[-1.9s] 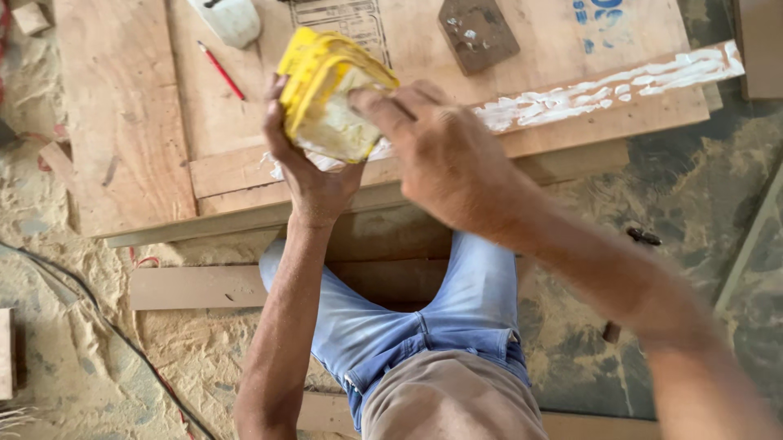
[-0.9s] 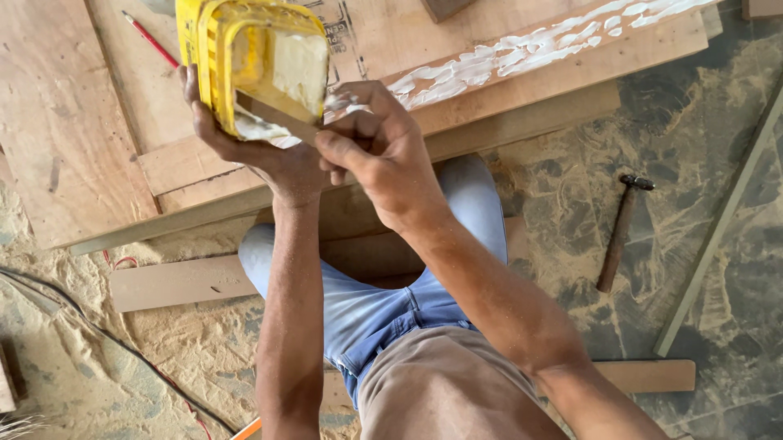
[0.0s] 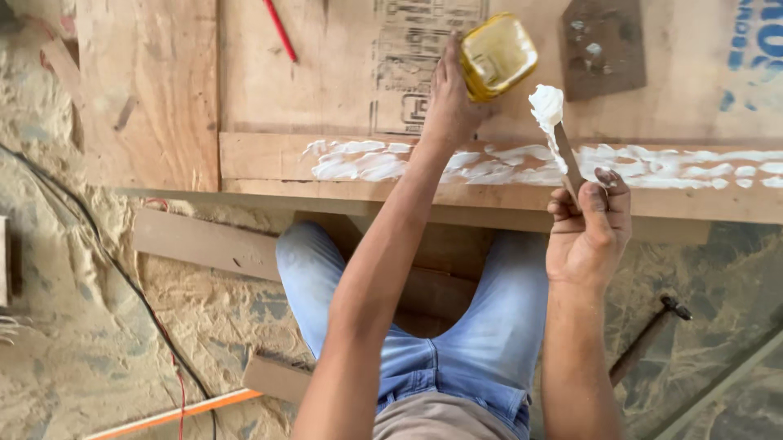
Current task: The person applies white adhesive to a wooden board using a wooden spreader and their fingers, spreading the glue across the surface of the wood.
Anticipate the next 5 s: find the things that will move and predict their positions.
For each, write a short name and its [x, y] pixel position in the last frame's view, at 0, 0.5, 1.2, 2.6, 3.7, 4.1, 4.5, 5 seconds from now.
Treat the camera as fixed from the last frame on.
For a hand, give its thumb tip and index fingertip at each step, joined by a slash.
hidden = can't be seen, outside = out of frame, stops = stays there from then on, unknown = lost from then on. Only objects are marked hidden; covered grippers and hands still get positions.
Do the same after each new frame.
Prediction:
wooden spreader stick: [563, 144] [302, 156] [270, 178] [490, 80] [468, 73] stops
left hand: [494, 112]/[453, 40] [241, 170]/[243, 165] [248, 157]/[252, 151] [245, 164]/[262, 156] [236, 170]/[255, 162] stops
right hand: [589, 187]/[601, 175] [354, 170]/[359, 152] [327, 188]/[324, 166] [421, 114]/[421, 64] [331, 190]/[318, 176] [315, 173]/[290, 157] [281, 144]/[251, 141] [302, 154]/[265, 142]

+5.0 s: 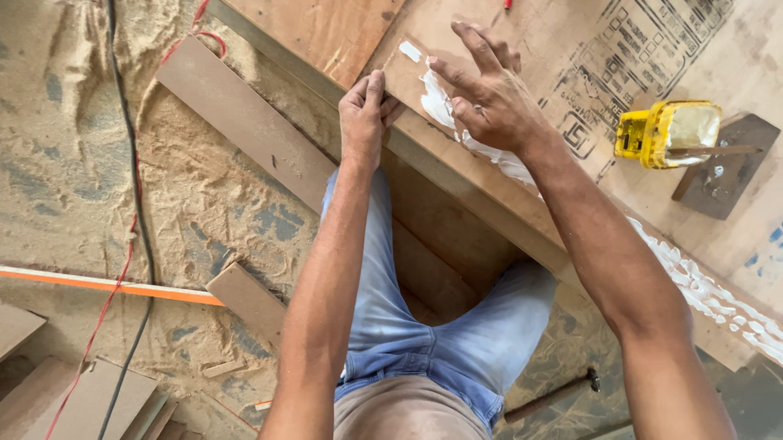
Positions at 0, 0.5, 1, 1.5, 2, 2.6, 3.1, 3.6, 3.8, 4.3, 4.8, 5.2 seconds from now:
long glue-coated wooden strip: [626, 230] [626, 230] [626, 230] [626, 230] [626, 230] [626, 230] [626, 230] [626, 230] [626, 230] [598, 211] [592, 209] [592, 207]
left hand: [377, 72]/[395, 79] [375, 70]/[395, 75] [370, 68]/[390, 74] [369, 69]/[388, 74] [369, 69]/[388, 69] [371, 67]/[389, 67] [370, 67]/[388, 72] [367, 70]/[388, 69] [367, 71]/[389, 69] [371, 74]/[391, 66] [355, 77]/[393, 70] [349, 75]/[393, 67]
right hand: [462, 101]/[433, 66] [474, 130]/[479, 91] [451, 140]/[454, 102] [494, 130]/[488, 109] [495, 147]/[487, 120] [486, 146]/[493, 116] [455, 123]/[460, 97] [431, 140]/[435, 113] [461, 119]/[462, 110] [448, 110]/[437, 83] [419, 105]/[409, 71] [409, 110]/[397, 61]

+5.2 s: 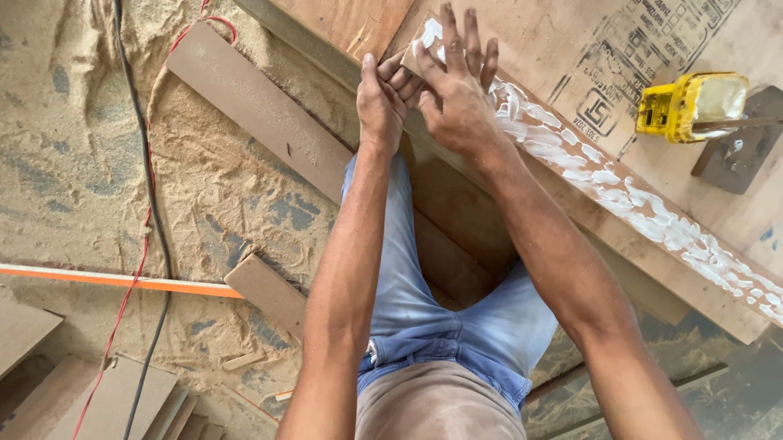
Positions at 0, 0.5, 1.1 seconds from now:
right hand: [427, 96]/[417, 45] [449, 82]/[434, 40] [443, 91]/[426, 71]

